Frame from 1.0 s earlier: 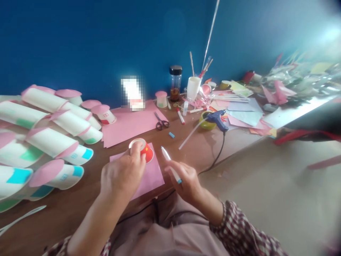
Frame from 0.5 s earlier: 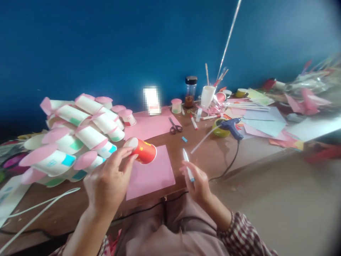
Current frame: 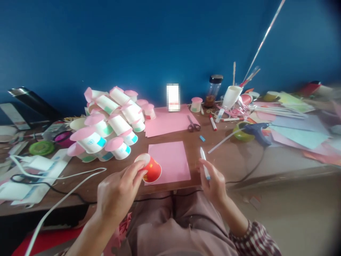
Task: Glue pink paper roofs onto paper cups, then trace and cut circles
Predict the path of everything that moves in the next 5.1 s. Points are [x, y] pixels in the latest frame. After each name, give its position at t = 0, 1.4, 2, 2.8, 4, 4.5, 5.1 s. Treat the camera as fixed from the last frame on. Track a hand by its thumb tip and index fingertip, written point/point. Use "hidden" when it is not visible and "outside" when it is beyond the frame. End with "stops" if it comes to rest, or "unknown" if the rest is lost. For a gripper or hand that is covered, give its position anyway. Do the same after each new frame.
red paper cup: [150, 169] [145, 164] [144, 166] [144, 164] [145, 161] [153, 160] [157, 159]
white marker with blue end: [205, 164] [161, 144] [157, 147] [156, 147] [160, 146] [181, 143] [196, 153]
left hand: [142, 170]/[143, 162] [136, 171]/[138, 158] [143, 184]/[146, 176] [144, 184]/[145, 175] [139, 168]/[139, 157] [150, 167]/[154, 157] [151, 168]/[154, 158]
right hand: [201, 170]/[199, 161] [147, 171]/[149, 150] [148, 167]/[149, 152] [148, 167]/[150, 152] [149, 166]/[149, 151] [170, 159]/[169, 143] [192, 162]/[188, 149]

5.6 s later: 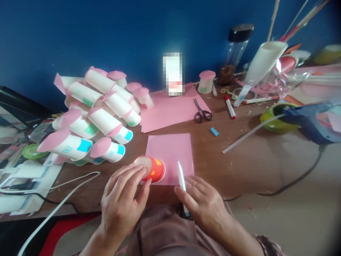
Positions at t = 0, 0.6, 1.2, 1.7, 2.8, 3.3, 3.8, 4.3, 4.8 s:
red paper cup: [151, 169] [150, 167] [146, 170] [135, 175] [137, 175] [135, 174] [139, 172] stops
white marker with blue end: [183, 186] [183, 187] [184, 189] hidden [188, 187] [187, 186] [173, 157] [145, 150] [122, 128]
left hand: [145, 180]/[148, 170] [146, 177]/[148, 167] [143, 182]/[147, 167] [143, 191]/[141, 167] [147, 190]/[143, 166] [140, 184]/[142, 167] [141, 187]/[145, 168] [144, 188]/[145, 168] [144, 186]/[144, 167]

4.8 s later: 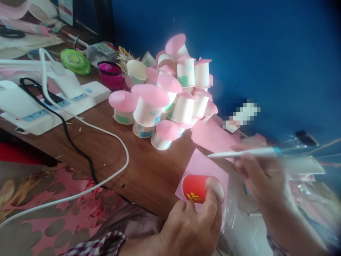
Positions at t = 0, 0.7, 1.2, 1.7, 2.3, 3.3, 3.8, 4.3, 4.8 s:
red paper cup: [201, 189] [200, 189] [200, 188] [201, 189] [201, 189] [212, 190] [218, 197] [219, 200] [223, 206]
white marker with blue end: [245, 153] [189, 159] [188, 160] [191, 158] [200, 158] [230, 183] [233, 207] [229, 236] [212, 247]
left hand: [206, 211]/[217, 192] [206, 210]/[216, 192] [206, 210]/[217, 192] [205, 210]/[216, 192] [206, 209]/[214, 192] [197, 206]/[217, 192] [203, 209]/[223, 194] [212, 211]/[219, 192] [218, 216]/[222, 194]
right hand: [234, 149]/[225, 149] [185, 159]/[186, 167] [184, 160]/[187, 170] [188, 157]/[189, 164] [200, 155]/[198, 161] [226, 185]/[219, 179] [232, 212]/[226, 202] [226, 239]/[222, 225] [210, 252]/[206, 241]

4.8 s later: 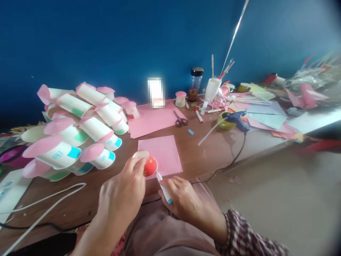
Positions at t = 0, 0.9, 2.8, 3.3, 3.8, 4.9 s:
red paper cup: [146, 164] [148, 167] hidden [137, 173] hidden [147, 170]
white marker with blue end: [164, 188] [142, 212] [115, 172] [116, 172] [109, 149] [137, 210]
left hand: [139, 172]/[146, 157] [133, 170]/[146, 165] unknown
right hand: [161, 192]/[160, 188] [141, 219]/[136, 211] [113, 177]/[121, 172] [115, 175]/[123, 171] [106, 154]/[113, 150] [138, 210]/[134, 205]

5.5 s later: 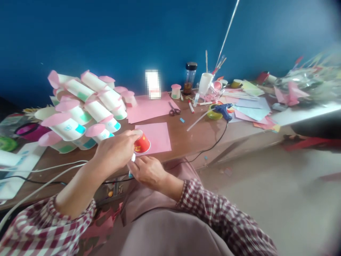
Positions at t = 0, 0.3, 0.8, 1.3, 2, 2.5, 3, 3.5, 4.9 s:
red paper cup: [141, 142] [141, 142] [141, 142] [140, 141] [130, 135] [157, 136] [158, 136] [156, 134] [152, 138]
white marker with blue end: [132, 164] [132, 163] [133, 162] [143, 164] [177, 159] [199, 149] [197, 141] [166, 121] [163, 123]
left hand: [129, 143]/[140, 139] [129, 143]/[140, 139] [129, 144]/[139, 139] [129, 142]/[141, 137] [123, 135]/[121, 133] [154, 138]/[154, 134] [155, 139]/[157, 134] [150, 145]/[155, 136] [128, 165]/[133, 152]
right hand: [132, 166]/[132, 165] [132, 166]/[132, 165] [133, 165]/[133, 164] [143, 165]/[142, 163] [176, 162]/[173, 156] [197, 151]/[195, 145] [194, 146]/[191, 138] [155, 140]/[161, 121] [155, 137]/[159, 124]

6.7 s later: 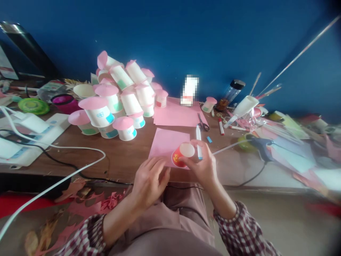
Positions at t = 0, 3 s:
white marker with blue end: [199, 142] [198, 150]
left hand: [167, 169]/[171, 160] [180, 157]/[185, 151]
right hand: [183, 156]/[192, 143] [197, 159]/[191, 151]

